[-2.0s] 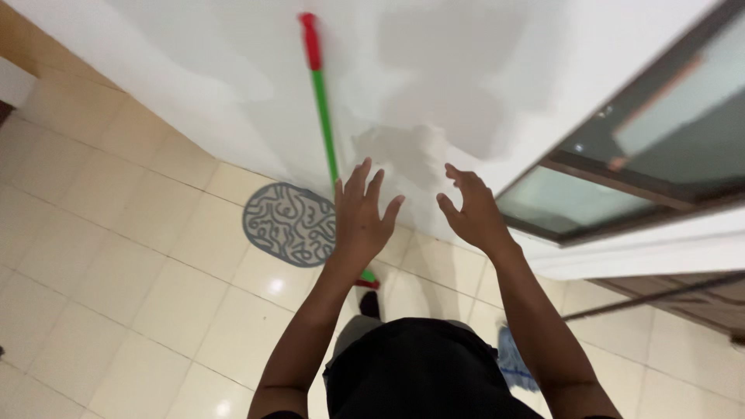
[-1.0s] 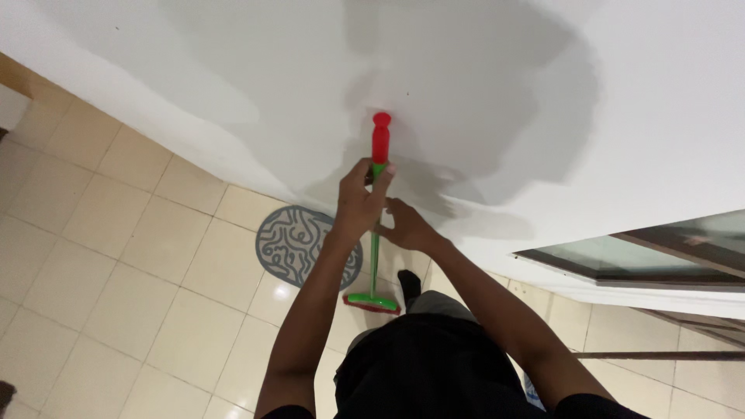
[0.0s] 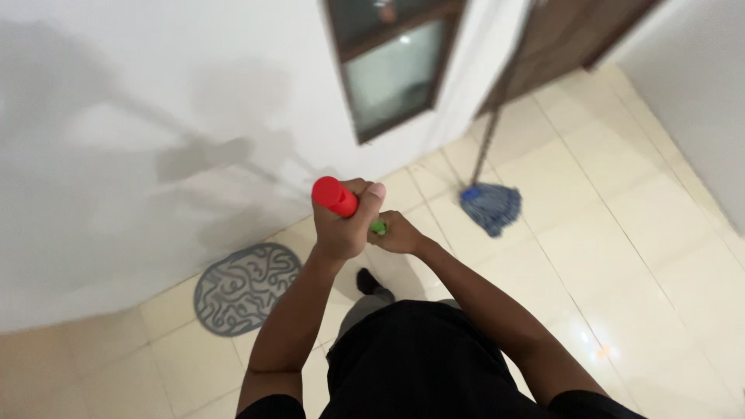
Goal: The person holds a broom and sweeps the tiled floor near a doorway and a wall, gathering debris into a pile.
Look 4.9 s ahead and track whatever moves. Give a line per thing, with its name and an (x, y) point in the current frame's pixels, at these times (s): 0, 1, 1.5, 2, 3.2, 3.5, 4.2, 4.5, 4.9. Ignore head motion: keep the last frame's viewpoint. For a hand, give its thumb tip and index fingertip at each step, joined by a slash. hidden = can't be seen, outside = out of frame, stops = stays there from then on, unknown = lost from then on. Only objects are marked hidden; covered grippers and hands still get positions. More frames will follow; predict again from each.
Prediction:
green broom with red grip and bristles: (375, 226) (613, 154) (631, 102) (645, 94) (665, 64) (679, 95) (696, 13) (700, 58) (716, 61)
left hand: (378, 187)/(363, 217) (649, 157)/(641, 157) (665, 78)/(644, 97) (684, 52)/(666, 71) outside/(726, 1) (727, 23)/(705, 50) outside outside outside
right hand: (367, 237)/(368, 235) (572, 152)/(581, 160) (582, 117)/(591, 121) (587, 115)/(593, 119) (606, 102)/(605, 101) (632, 129)/(631, 128) (624, 60)/(627, 52) (646, 93)/(650, 93) (668, 86)/(672, 98)

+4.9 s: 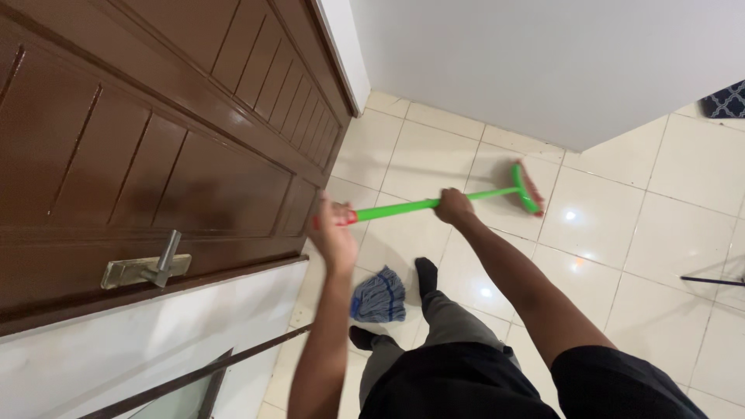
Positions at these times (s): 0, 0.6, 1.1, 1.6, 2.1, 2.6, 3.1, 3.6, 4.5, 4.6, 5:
green broom with red grip and bristles: (433, 204) (359, 173) (457, 171) (378, 132) (433, 150) (443, 127) (416, 111) (459, 133) (411, 164) (437, 167) (381, 189)
left hand: (324, 197)/(333, 220) (233, 165)/(250, 193) (369, 155)/(378, 179) (322, 94)/(339, 129) (395, 108)/(405, 136) (376, 93)/(384, 119) (362, 38)/(367, 75) (381, 105)/(387, 134) (355, 154)/(361, 177) (381, 169)/(388, 194) (289, 224)/(308, 240)
right hand: (429, 203)/(443, 203) (360, 181)/(367, 176) (456, 175)/(463, 174) (375, 145)/(380, 144) (421, 160)/(427, 159) (435, 136)/(444, 133) (403, 122)/(411, 123) (455, 139)/(465, 145) (415, 167)/(418, 167) (437, 170)/(440, 170) (387, 189)/(391, 185)

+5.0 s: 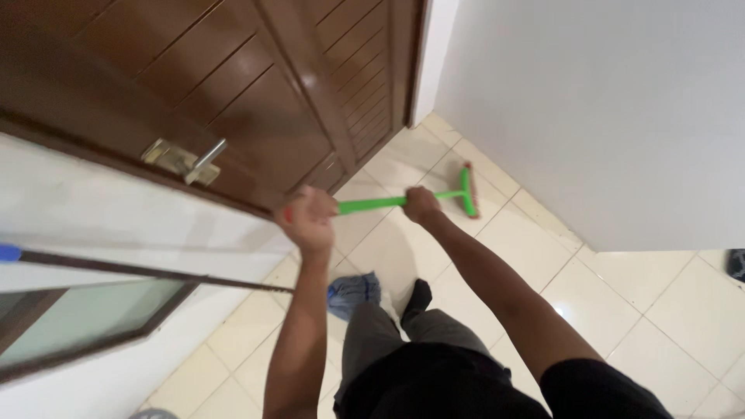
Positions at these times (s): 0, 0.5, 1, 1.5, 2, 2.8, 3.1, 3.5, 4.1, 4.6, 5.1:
green broom with red grip and bristles: (400, 201) (332, 220) (391, 247) (278, 252) (388, 229) (284, 267) (376, 235) (383, 225) (313, 250) (371, 248) (338, 223)
left hand: (306, 192)/(316, 214) (260, 219)/(264, 216) (296, 273)/(305, 291) (133, 295)/(151, 323) (315, 262)/(324, 274) (142, 330)/(161, 360) (296, 269)/(304, 289) (286, 240)/(293, 264) (212, 265)/(220, 284) (271, 250)/(273, 275) (185, 235)/(177, 224)
right hand: (404, 205)/(409, 203) (339, 220)/(345, 216) (401, 238)/(405, 237) (296, 244)/(302, 239) (391, 219)/(397, 219) (297, 259)/(301, 257) (381, 226)/(387, 226) (393, 220)/(401, 217) (327, 241)/(333, 239) (385, 239)/(394, 237) (330, 232)/(343, 229)

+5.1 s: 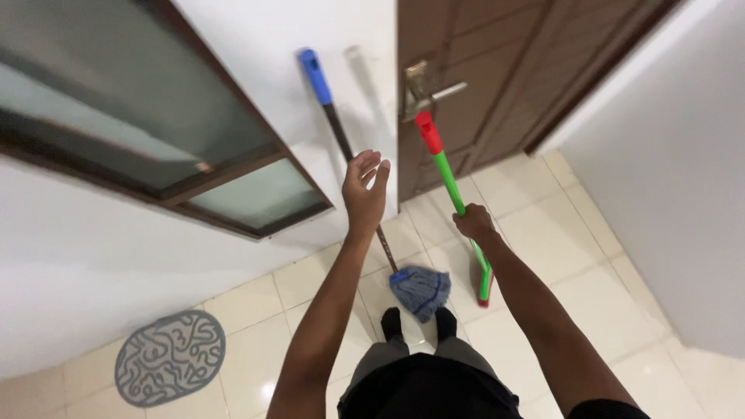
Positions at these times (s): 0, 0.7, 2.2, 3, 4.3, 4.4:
green broom with red grip and bristles: (461, 209) (425, 198) (275, 242) (290, 255) (408, 267) (410, 260)
blue string mop with dark handle: (361, 186) (347, 190) (113, 261) (104, 272) (160, 294) (160, 294)
left hand: (387, 163)/(375, 152) (347, 185)/(346, 184) (99, 267)/(125, 265) (91, 267)/(66, 263) (355, 287)/(361, 299) (362, 282)/(366, 293)
right hand: (452, 215)/(462, 216) (415, 214)/(431, 215) (269, 260)/(285, 254) (285, 269)/(297, 268) (409, 257)/(413, 259) (413, 252)/(416, 255)

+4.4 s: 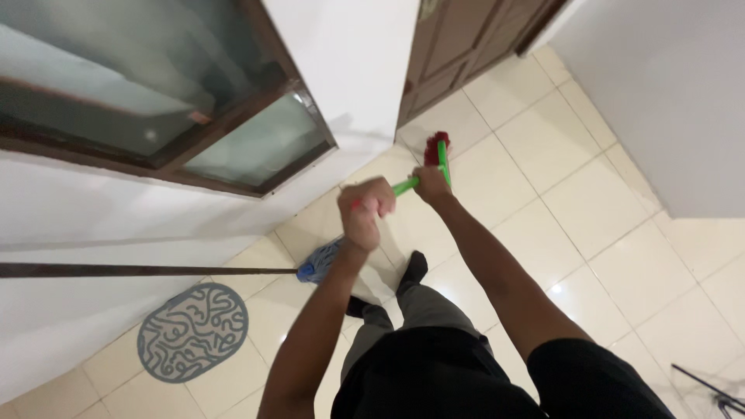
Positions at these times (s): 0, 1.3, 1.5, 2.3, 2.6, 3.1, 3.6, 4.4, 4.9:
green broom with red grip and bristles: (412, 183) (459, 137) (431, 123) (505, 93) (498, 27) (561, 96) (586, 44) (595, 51) (595, 40)
left hand: (372, 203)/(377, 216) (384, 131)/(388, 159) (369, 105)/(366, 140) (460, 59)/(453, 78) outside (555, 48)/(544, 64) outside outside outside
right hand: (411, 180)/(415, 183) (445, 142)/(454, 145) (417, 134)/(421, 134) (491, 113)/(495, 111) (477, 62)/(478, 56) (533, 123)/(534, 121) (546, 76)/(550, 73) (559, 89)/(558, 90) (556, 71)/(556, 72)

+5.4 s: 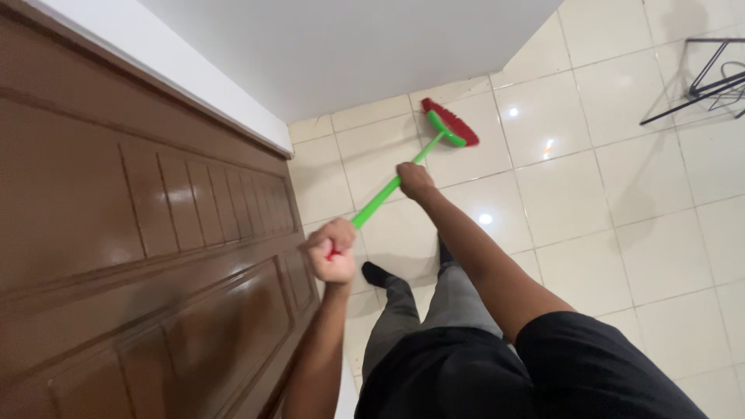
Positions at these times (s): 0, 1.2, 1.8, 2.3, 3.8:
green broom with red grip and bristles: (396, 183) (433, 175) (319, 225) (342, 249) (411, 212)
left hand: (327, 242)/(336, 250) (383, 230)/(390, 238) (202, 332)/(225, 335) (288, 354)/(301, 358) (383, 325)/(397, 324)
right hand: (403, 180)/(402, 178) (435, 171)/(435, 169) (337, 210)/(341, 206) (358, 230)/(357, 228) (411, 189)/(411, 190)

